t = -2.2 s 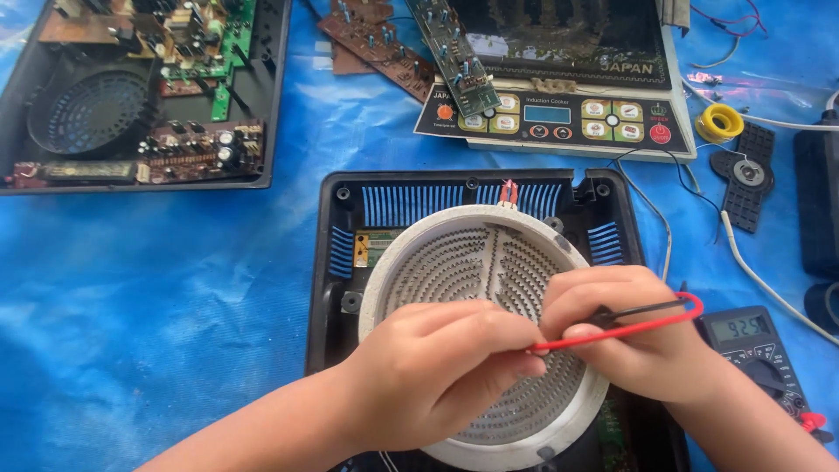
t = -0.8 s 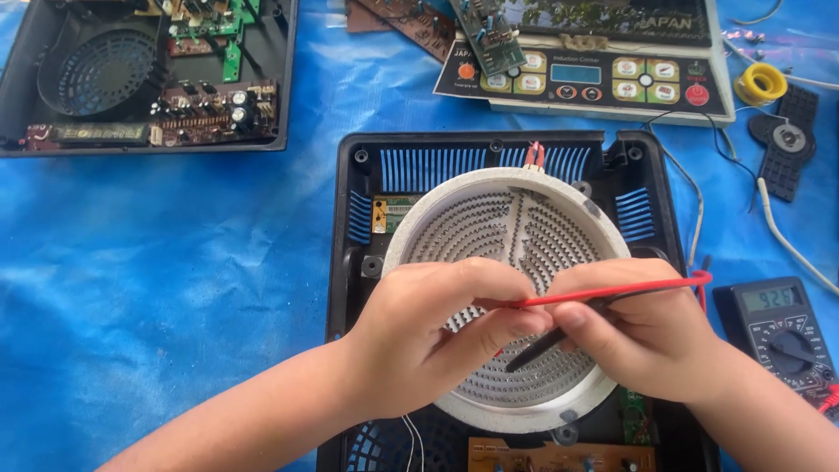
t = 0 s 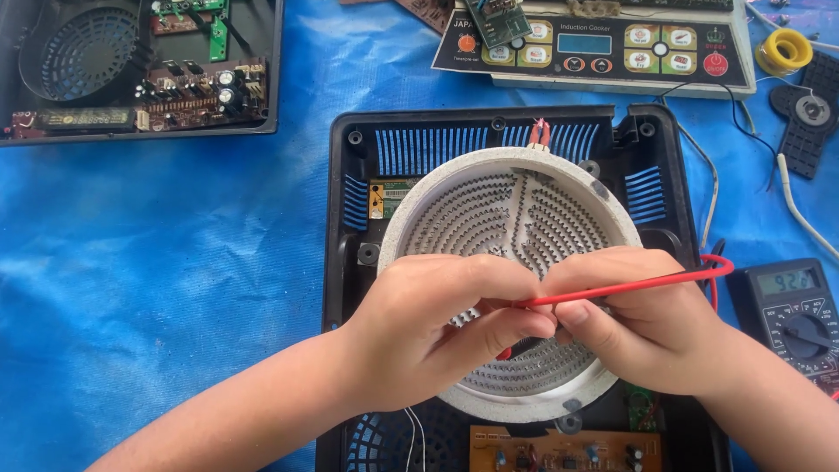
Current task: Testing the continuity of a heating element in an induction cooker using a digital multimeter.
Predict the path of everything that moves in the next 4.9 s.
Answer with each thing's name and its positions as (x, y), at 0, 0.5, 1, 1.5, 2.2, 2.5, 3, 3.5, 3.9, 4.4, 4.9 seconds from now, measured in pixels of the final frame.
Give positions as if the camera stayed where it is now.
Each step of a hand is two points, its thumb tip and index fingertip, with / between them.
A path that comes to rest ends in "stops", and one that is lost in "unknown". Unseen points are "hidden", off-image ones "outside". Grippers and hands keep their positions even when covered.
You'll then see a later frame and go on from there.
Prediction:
red multimeter probe with lead: (506, 344) (506, 346) (507, 349) (506, 350) (505, 350) (503, 351) (493, 285) (519, 302) (528, 304) stops
black multimeter probe with lead: (527, 345) (526, 347) (526, 348) (526, 349) (526, 349) (526, 349) (554, 330) (537, 337) stops
left hand: (535, 331)/(537, 310) (533, 332)/(536, 312) (534, 337)/(536, 316) (535, 335)/(534, 314) (534, 335)/(534, 313) (533, 335)/(532, 313) (503, 304)/(512, 282) (518, 318)/(521, 302) (520, 323)/(525, 303) (520, 319)/(529, 304) (516, 317)/(530, 300)
right hand: (562, 308)/(532, 316) (564, 307)/(535, 316) (565, 310)/(536, 320) (566, 312)/(538, 317) (567, 319)/(534, 316) (571, 320)/(538, 323) (599, 304)/(563, 309) (571, 333)/(528, 315) (561, 334)/(529, 322) stops

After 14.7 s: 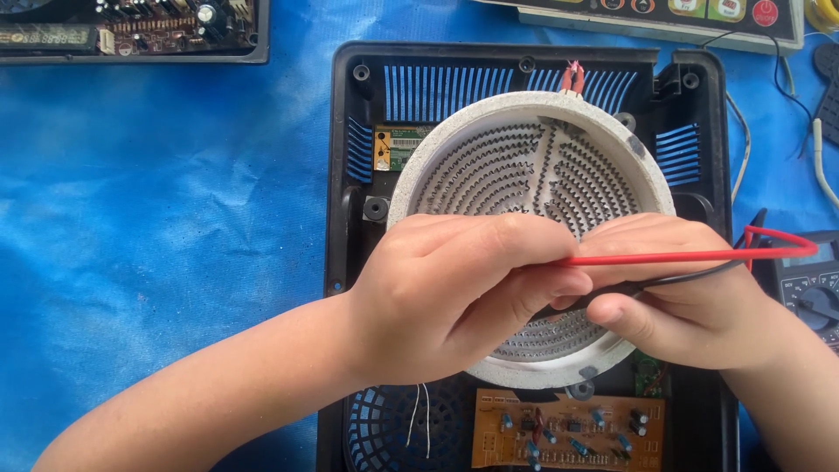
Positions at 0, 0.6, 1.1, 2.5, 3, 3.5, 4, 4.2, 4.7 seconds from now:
red multimeter probe with lead: (566, 261) (577, 270) (578, 289) (583, 279) (581, 275) (559, 265) (565, 269) stops
black multimeter probe with lead: (574, 304) (582, 301) (620, 285) (617, 302) (609, 302) (586, 292) (626, 277) (626, 275) (596, 283)
left hand: (566, 287)/(567, 263) (565, 294)/(574, 268) (572, 304)/(577, 280) (573, 299)/(581, 267) (568, 298)/(582, 262) (548, 281)/(560, 260) (558, 283)/(568, 260) (558, 285)/(568, 262) (561, 278)/(569, 256)
right hand: (596, 311)/(551, 287) (594, 312)/(556, 291) (592, 310)/(553, 288) (580, 324)/(586, 318) (583, 323)/(564, 302) (605, 294)/(557, 272) (587, 293)/(554, 268) (596, 294)/(557, 265) (593, 302)/(558, 270)

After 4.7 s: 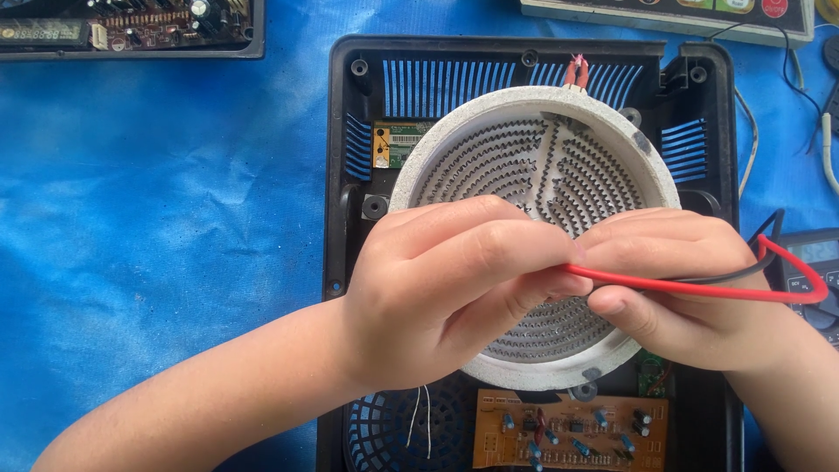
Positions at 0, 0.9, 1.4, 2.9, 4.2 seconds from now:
red multimeter probe with lead: (572, 269) (568, 274) (560, 260) (557, 257) (548, 261)
black multimeter probe with lead: (600, 285) (609, 289) (609, 276) (597, 290) (623, 389)
left hand: (565, 283)/(573, 260) (559, 283)/(572, 266) (551, 267)/(561, 251) (547, 265)/(562, 246) (585, 285)/(590, 272)
right hand: (596, 304)/(561, 270) (642, 278)/(590, 281) (633, 281)/(584, 266) (596, 309)/(555, 276) (746, 320)/(672, 359)

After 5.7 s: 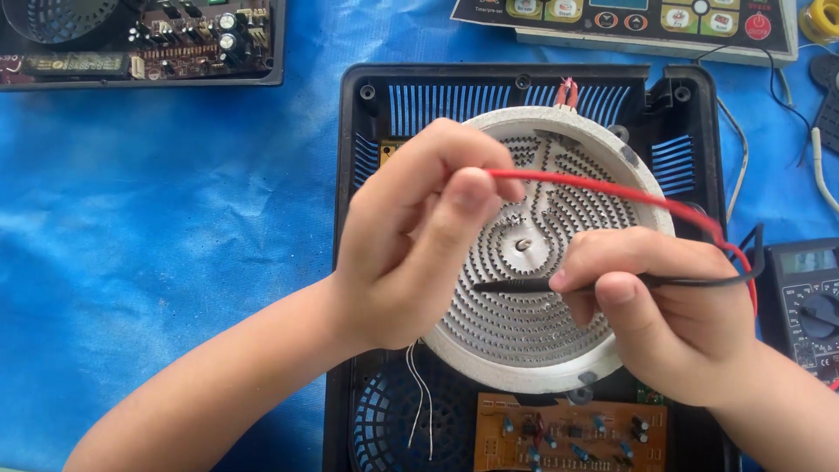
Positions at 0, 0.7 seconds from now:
red multimeter probe with lead: (493, 174) (486, 222)
left hand: (477, 184)/(516, 196) (463, 201)/(483, 255)
right hand: (611, 282)/(559, 285) (562, 297)/(534, 287)

